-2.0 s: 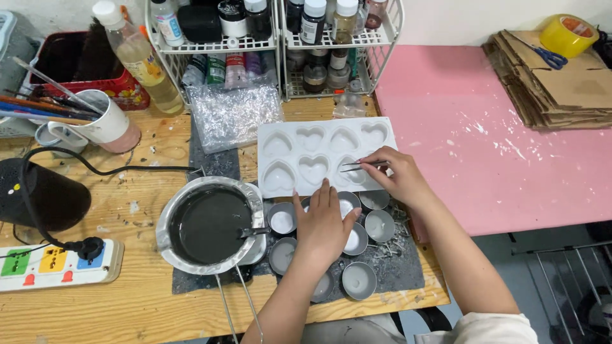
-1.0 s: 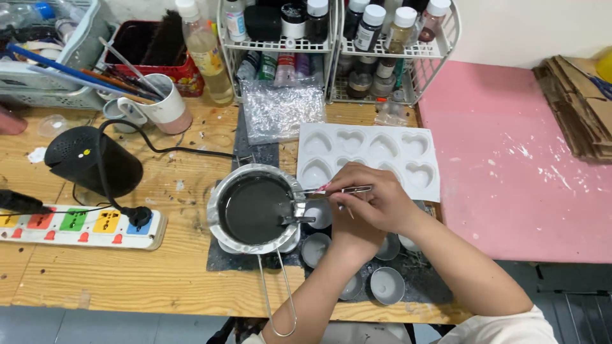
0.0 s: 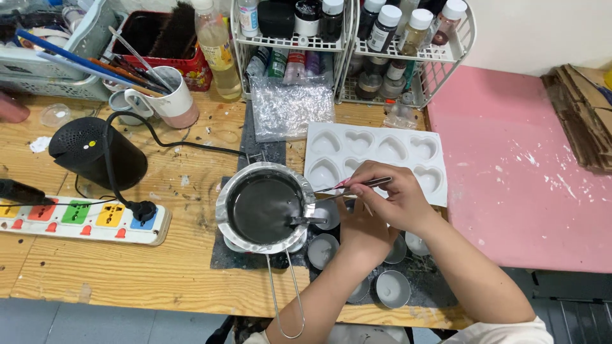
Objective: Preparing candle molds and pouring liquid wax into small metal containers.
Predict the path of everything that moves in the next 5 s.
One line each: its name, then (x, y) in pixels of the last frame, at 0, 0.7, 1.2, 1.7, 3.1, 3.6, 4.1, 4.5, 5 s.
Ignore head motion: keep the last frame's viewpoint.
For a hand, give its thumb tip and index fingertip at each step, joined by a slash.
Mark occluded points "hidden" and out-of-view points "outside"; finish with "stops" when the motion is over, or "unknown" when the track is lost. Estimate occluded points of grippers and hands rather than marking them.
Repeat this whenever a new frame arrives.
metal tweezers: (354, 187) (345, 186) (393, 159) (380, 167) (350, 199) (341, 202) (381, 175) (458, 145) (491, 144)
left hand: (398, 224)/(383, 189) (401, 223)/(384, 188) (406, 225)/(376, 194) (406, 225)/(375, 195) (407, 220)/(393, 189) (403, 222)/(395, 204) (408, 224)/(379, 192) (407, 220)/(378, 192) (382, 197)/(355, 175)
right hand: (355, 189)/(351, 186) (348, 187)/(342, 182) (393, 159)/(394, 155) (383, 166)/(380, 164) (395, 227)/(366, 212) (382, 224)/(356, 215) (398, 189)/(391, 177) (479, 139)/(467, 140) (508, 141)/(496, 140)

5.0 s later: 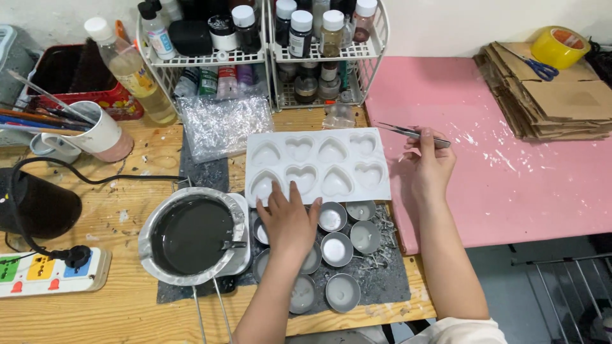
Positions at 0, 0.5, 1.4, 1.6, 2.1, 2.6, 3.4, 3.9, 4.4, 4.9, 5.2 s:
metal tweezers: (414, 135) (409, 138) (394, 147) (394, 149) (395, 152) (392, 153) (393, 155) (391, 151) (298, 197) (300, 193) (302, 179)
left hand: (319, 203)/(291, 185) (304, 198)/(288, 183) (279, 191)/(276, 188) (280, 187)/(282, 191) (282, 190)/(279, 196) (283, 186)/(277, 190) (314, 205)/(314, 197) (363, 235)/(332, 209) (354, 231)/(315, 210) (353, 229)/(315, 209) (353, 230)/(315, 214)
right hand: (427, 130)/(418, 131) (418, 133)/(414, 133) (401, 140)/(398, 143) (401, 143)/(398, 145) (400, 146)/(398, 148) (398, 147)/(396, 149) (400, 148)/(397, 151) (394, 150)/(394, 146) (298, 204)/(293, 195) (303, 198)/(296, 192) (303, 181)/(298, 178)

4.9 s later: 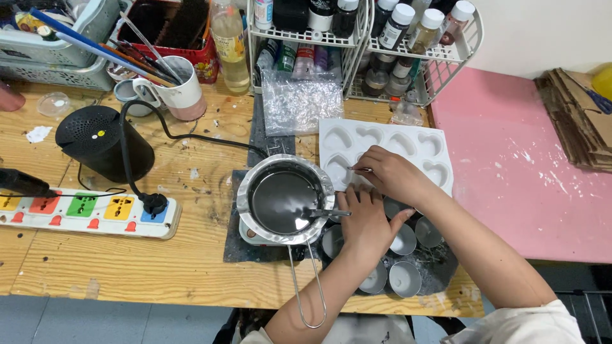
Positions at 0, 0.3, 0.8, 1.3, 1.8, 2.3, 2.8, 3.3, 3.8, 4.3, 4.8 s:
metal tweezers: (361, 170) (369, 156) (370, 164) (374, 161) (414, 162) (432, 159) (438, 154) (388, 140) (423, 114) (401, 123) (416, 115)
left hand: (411, 212)/(371, 189) (411, 212)/(370, 194) (409, 209)/(371, 188) (410, 211)/(372, 187) (400, 203)/(361, 180) (416, 220)/(395, 191) (395, 198)/(371, 175) (398, 199)/(367, 177) stops
right hand: (364, 176)/(358, 169) (369, 159)/(365, 154) (369, 168)/(365, 161) (375, 167)/(368, 157) (413, 166)/(410, 159) (433, 164)/(430, 155) (440, 158)/(439, 149) (387, 144)/(384, 135) (425, 113)/(426, 110) (393, 141)/(405, 130) (399, 132)/(403, 121)

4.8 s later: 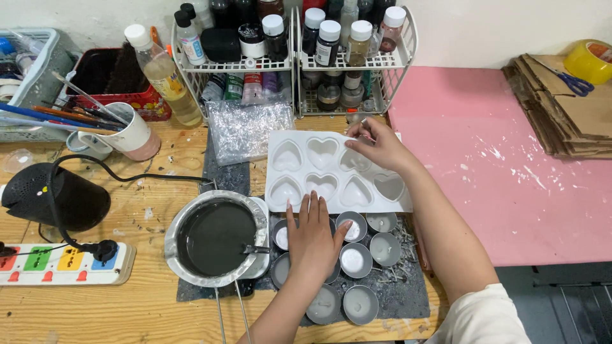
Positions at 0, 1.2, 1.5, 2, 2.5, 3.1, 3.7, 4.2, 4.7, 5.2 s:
metal tweezers: (362, 128) (369, 140) (372, 136) (372, 137) (378, 133) (374, 132) (383, 138) stops
left hand: (348, 222)/(318, 198) (351, 164)/(338, 162) (351, 162)/(343, 164) (354, 159)/(341, 162) (346, 184)/(341, 178) (235, 271)/(234, 254) (351, 172)/(343, 160) (351, 156)/(346, 155) stops
right hand: (347, 147)/(351, 135) (353, 150)/(371, 151) (356, 150)/(373, 152) (357, 148)/(377, 149) (358, 146)/(380, 147) (355, 146)/(357, 143) (357, 150)/(382, 148) (361, 147)/(385, 148) (360, 147)/(385, 145) (357, 147)/(379, 146)

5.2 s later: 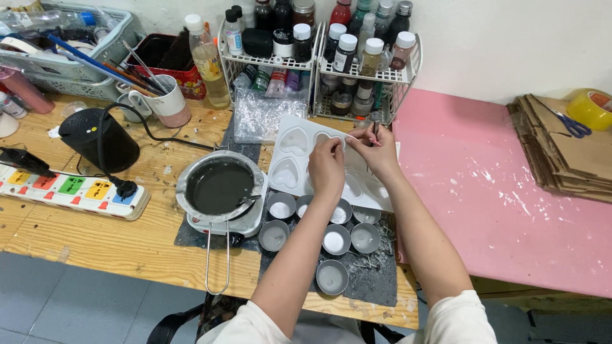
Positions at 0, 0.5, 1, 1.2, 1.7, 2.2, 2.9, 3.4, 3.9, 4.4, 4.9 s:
metal tweezers: (374, 134) (374, 133) (375, 133) (372, 132) (366, 133) (357, 137) (329, 151) (326, 152) (327, 147) (340, 141) (331, 146)
left hand: (340, 145)/(338, 141) (343, 145)/(338, 142) (317, 154)/(316, 155) (268, 171)/(265, 166) (291, 208)/(287, 187) (331, 188)/(311, 169) stops
right hand: (349, 139)/(368, 141) (350, 140)/(370, 141) (350, 141)/(370, 142) (346, 141)/(367, 143) (344, 140)/(363, 141) (343, 140)/(342, 131) (327, 157)/(323, 148) (325, 158)/(318, 148) (325, 150)/(322, 146) (338, 143)/(336, 139) (327, 147)/(327, 144)

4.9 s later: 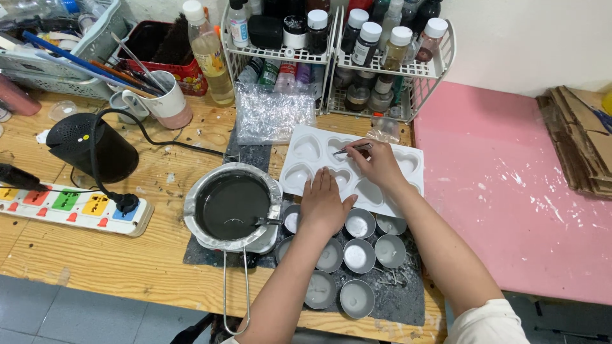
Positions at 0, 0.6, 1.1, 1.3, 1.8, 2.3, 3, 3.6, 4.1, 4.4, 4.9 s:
metal tweezers: (353, 149) (321, 172) (324, 184) (425, 188) (424, 220) (426, 225) stops
metal spoon: (268, 222) (268, 222) (268, 222) (268, 222) (268, 222) (268, 222) (236, 202) (252, 203) (248, 200) (264, 213) (255, 203)
left hand: (354, 195)/(330, 174) (363, 215)/(343, 184) (359, 259)/(347, 218) (322, 312)/(333, 276) (232, 331)/(268, 284) (244, 276)/(252, 295) (241, 281)/(249, 301) stops
right hand: (349, 151)/(348, 147) (326, 168)/(323, 164) (317, 196)/(308, 183) (406, 199)/(412, 186) (431, 228)/(440, 225) (314, 247)/(316, 210) (239, 219)/(230, 210) (280, 195)/(272, 193) (251, 212)/(241, 201) (274, 208)/(264, 207) (276, 204)/(269, 201)

